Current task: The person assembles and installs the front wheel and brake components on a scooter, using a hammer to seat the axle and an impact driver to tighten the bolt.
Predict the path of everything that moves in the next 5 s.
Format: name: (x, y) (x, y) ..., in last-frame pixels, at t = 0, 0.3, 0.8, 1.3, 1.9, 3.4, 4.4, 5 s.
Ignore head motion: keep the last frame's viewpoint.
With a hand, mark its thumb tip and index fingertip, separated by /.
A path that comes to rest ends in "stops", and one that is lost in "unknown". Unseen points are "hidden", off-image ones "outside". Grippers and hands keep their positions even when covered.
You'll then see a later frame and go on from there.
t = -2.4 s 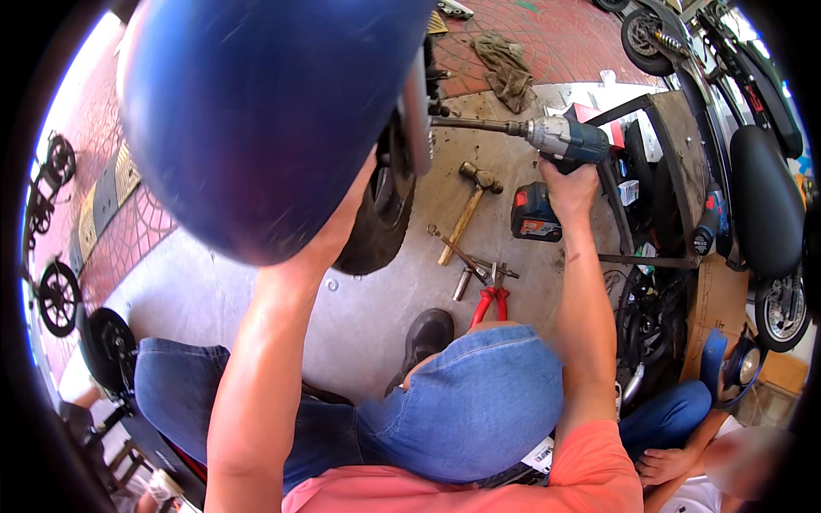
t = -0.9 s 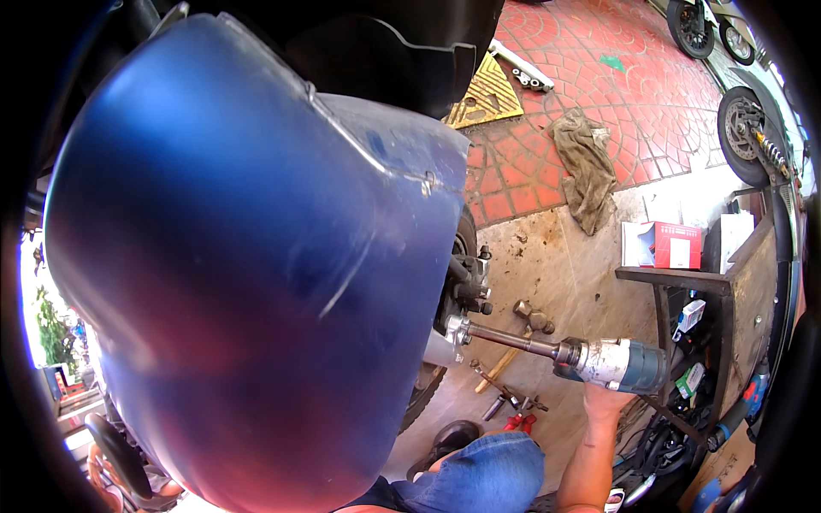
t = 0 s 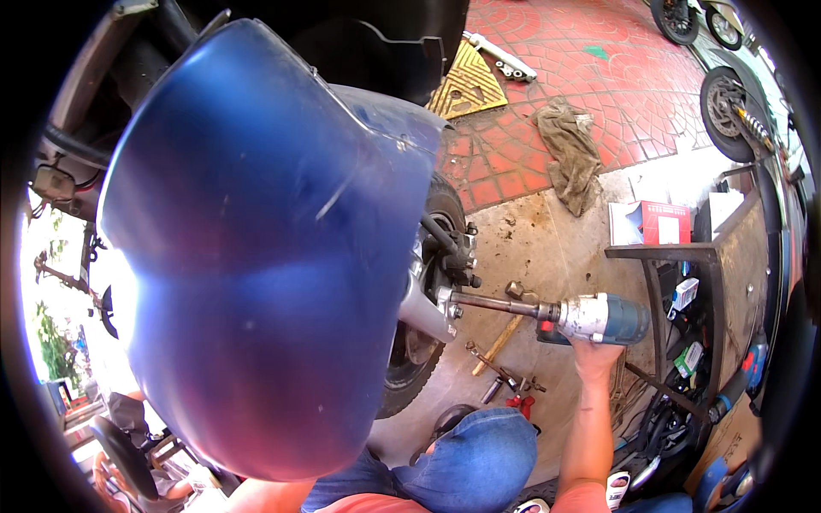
blue cordless impact driver: (593, 319) (610, 325) (623, 343) (617, 367) stops
scooter front wheel and fork assembly: (418, 308) (423, 313) (415, 363) (468, 394) (439, 345) (445, 306) (409, 383) (422, 294)
left hand: (310, 295)/(268, 239) (359, 368)/(331, 326) (387, 371)/(364, 343) (462, 362)/(453, 338) (329, 312)/(333, 307) (404, 235)/(411, 234) (363, 266)/(377, 261) (302, 363)/(295, 337)
right hand: (565, 327)/(588, 307) (586, 322)/(615, 306) (610, 334)/(629, 329) (489, 389)/(543, 354) (427, 376)/(492, 355) (486, 383)/(496, 374) (411, 436)/(446, 374) (499, 467)/(520, 404)

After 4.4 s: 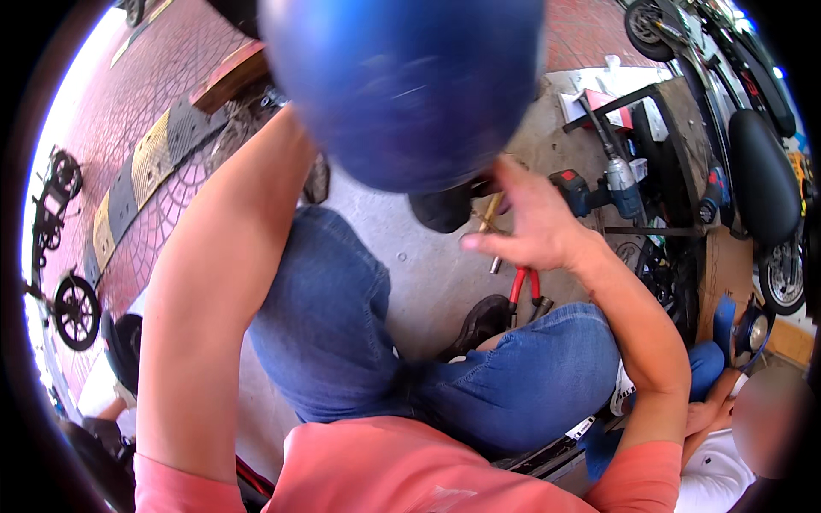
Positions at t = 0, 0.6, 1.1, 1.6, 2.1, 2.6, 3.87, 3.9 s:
blue cordless impact driver: (613, 190) (613, 190) (579, 201) (586, 155) (578, 133) (579, 126) stops
scooter front wheel and fork assembly: (443, 205) (429, 137) (483, 105) (491, 103) (498, 101) (496, 91) (498, 97) (498, 98)
left hand: (399, 72)/(407, 75) (311, 217)/(301, 191) (462, 142)/(411, 110) (457, 94)/(428, 60) (469, 90)/(453, 73) (464, 93)/(448, 71) stops
right hand: (474, 238)/(490, 161) (587, 205)/(575, 138) (567, 211)/(587, 196) (581, 160)/(586, 141) (596, 140)/(580, 127) (591, 131)/(577, 130) (571, 131)/(574, 126) (571, 131)/(574, 126)

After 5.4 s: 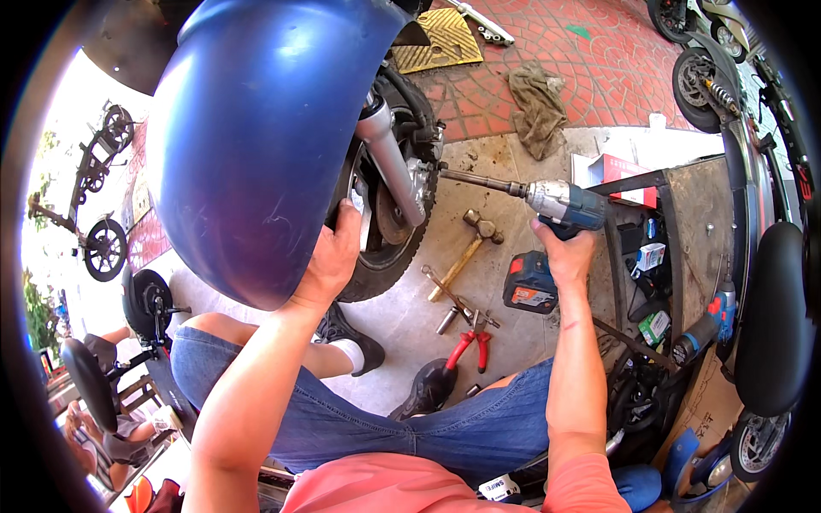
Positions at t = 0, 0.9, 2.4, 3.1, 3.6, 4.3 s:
right hand: (538, 220)/(550, 208) (533, 231)/(541, 224) (528, 230)/(538, 223) (528, 227)/(537, 221) (526, 233)/(536, 223) (525, 233)/(535, 223)

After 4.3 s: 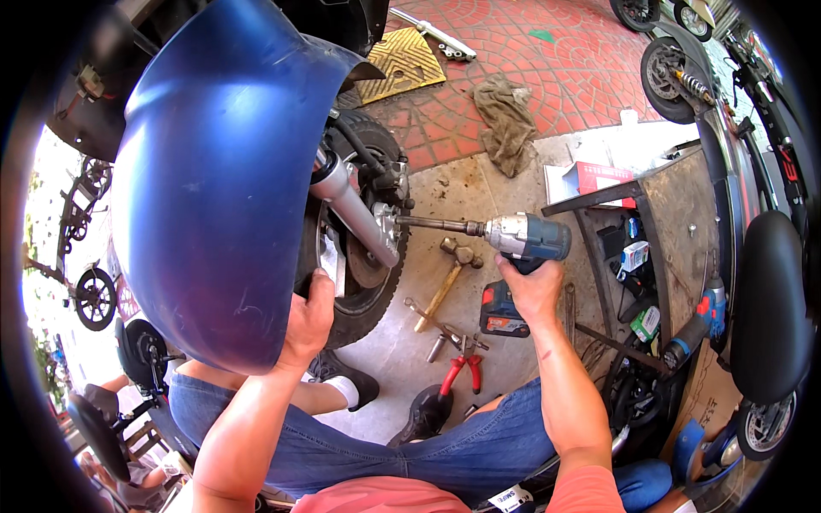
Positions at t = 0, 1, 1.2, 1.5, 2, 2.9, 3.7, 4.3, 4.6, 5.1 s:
blue cordless impact driver: (525, 244) (529, 247) (529, 246) (530, 245) (529, 245) (555, 247) (587, 270) (583, 282) stops
scooter front wheel and fork assembly: (359, 244) (366, 252) (365, 254) (361, 259) (359, 259) (360, 259) (350, 256) (346, 274) (342, 284) (321, 335)
left hand: (319, 269)/(291, 239) (313, 265)/(288, 238) (314, 265)/(286, 232) (310, 265)/(283, 232) (312, 264)/(291, 241) (313, 265)/(275, 227) (317, 261)/(295, 235) (317, 260)/(306, 257) (327, 262)/(315, 254) (317, 285)/(314, 274)
right hand: (501, 259)/(511, 247) (503, 256)/(512, 249) (502, 254)/(511, 246) (502, 252)/(513, 235) (504, 249)/(513, 232) (528, 245)/(545, 221) (571, 269)/(585, 259) (441, 330)/(441, 329) (351, 340)/(346, 321) (334, 334)/(328, 323)

